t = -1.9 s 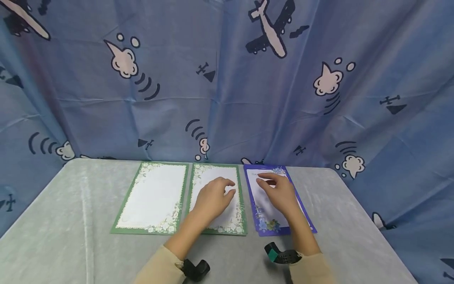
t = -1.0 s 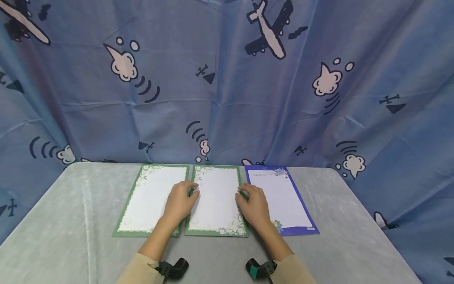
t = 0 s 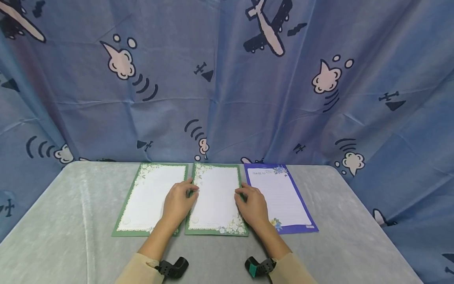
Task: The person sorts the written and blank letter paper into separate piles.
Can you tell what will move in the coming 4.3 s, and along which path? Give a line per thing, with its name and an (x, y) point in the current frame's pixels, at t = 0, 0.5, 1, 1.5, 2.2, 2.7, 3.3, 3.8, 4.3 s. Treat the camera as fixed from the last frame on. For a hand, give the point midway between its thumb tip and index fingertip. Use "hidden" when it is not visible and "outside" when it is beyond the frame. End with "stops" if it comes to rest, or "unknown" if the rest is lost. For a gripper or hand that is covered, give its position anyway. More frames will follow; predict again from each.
green-bordered letter paper: (216, 198) (217, 199) (217, 198) (216, 199) (216, 198) (216, 196) (218, 191) (215, 185) (204, 174)
left hand: (206, 191) (207, 191) (207, 192) (206, 192) (206, 191) (206, 191) (206, 184) (203, 174) (189, 162)
right hand: (242, 192) (244, 192) (243, 193) (242, 193) (247, 188) (247, 187) (251, 181) (250, 176) (243, 165)

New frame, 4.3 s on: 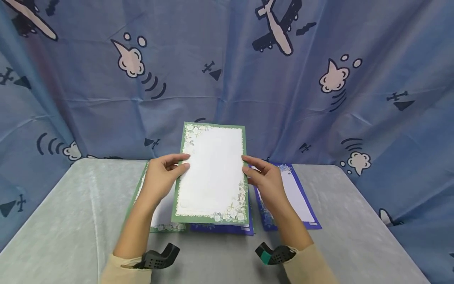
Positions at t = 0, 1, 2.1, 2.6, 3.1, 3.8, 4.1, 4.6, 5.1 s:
green-bordered letter paper: (212, 172) (173, 170) (167, 191) (166, 193) (165, 195) stops
left hand: (197, 161) (158, 156) (157, 179) (157, 184) (157, 186) (158, 177) (175, 171) (204, 179) (211, 187)
right hand: (251, 164) (212, 164) (200, 185) (198, 186) (197, 188) (199, 182) (202, 177) (235, 182) (253, 186)

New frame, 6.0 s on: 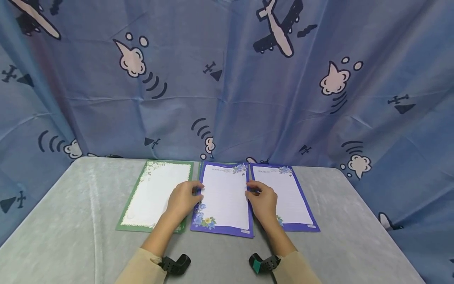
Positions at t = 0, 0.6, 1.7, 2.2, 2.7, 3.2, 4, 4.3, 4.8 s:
purple-bordered letter paper: (223, 198) (224, 196) (231, 190) (247, 184) (268, 181) (284, 181) (286, 191) (283, 194) (279, 196)
left hand: (211, 191) (211, 192) (216, 182) (229, 175) (250, 172) (267, 172) (269, 184) (267, 188) (266, 191)
right hand: (254, 187) (254, 188) (262, 180) (277, 174) (299, 170) (315, 171) (314, 180) (311, 185) (306, 188)

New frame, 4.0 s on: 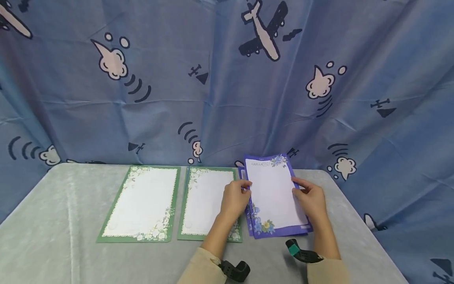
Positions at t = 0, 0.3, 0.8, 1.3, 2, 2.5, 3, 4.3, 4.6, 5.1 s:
left hand: (257, 187) (256, 191) (254, 195) (254, 195) (254, 191) (234, 183) (201, 192) (199, 198) (198, 197) (196, 187)
right hand: (301, 182) (299, 188) (294, 191) (293, 191) (294, 189) (275, 178) (245, 187) (238, 194) (238, 193) (238, 189)

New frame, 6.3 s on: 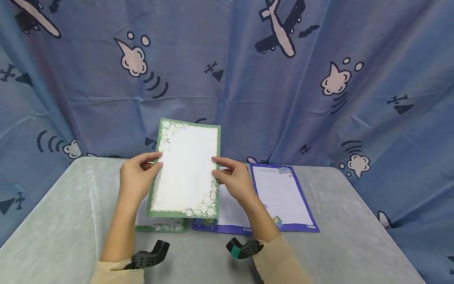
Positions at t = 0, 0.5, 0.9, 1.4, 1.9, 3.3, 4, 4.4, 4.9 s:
green-bordered letter paper: (187, 168) (168, 171) (164, 182) (162, 190) (163, 193) stops
purple-bordered letter paper: (227, 207) (227, 207) (227, 207) (227, 207) (227, 207) (227, 207) (227, 207) (227, 207) (226, 196)
left hand: (169, 159) (152, 160) (150, 170) (150, 180) (152, 184) (192, 175) (211, 189) stops
right hand: (220, 165) (202, 167) (195, 176) (192, 183) (192, 184) (240, 179) (252, 186) stops

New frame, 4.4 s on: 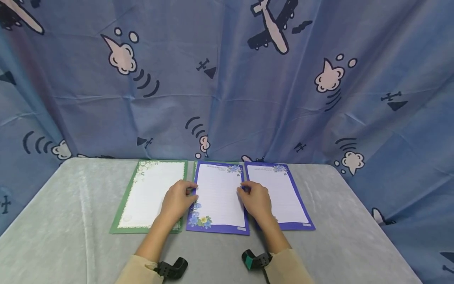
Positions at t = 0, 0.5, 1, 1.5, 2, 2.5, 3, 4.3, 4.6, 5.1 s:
purple-bordered letter paper: (219, 196) (218, 197) (219, 195) (219, 191) (223, 188) (245, 182) (273, 177) (277, 193) (274, 195) (274, 195)
left hand: (206, 191) (206, 192) (206, 192) (205, 187) (207, 178) (228, 171) (257, 167) (265, 183) (263, 187) (262, 187)
right hand: (247, 186) (247, 187) (247, 185) (248, 182) (253, 177) (275, 168) (304, 167) (304, 184) (301, 186) (301, 187)

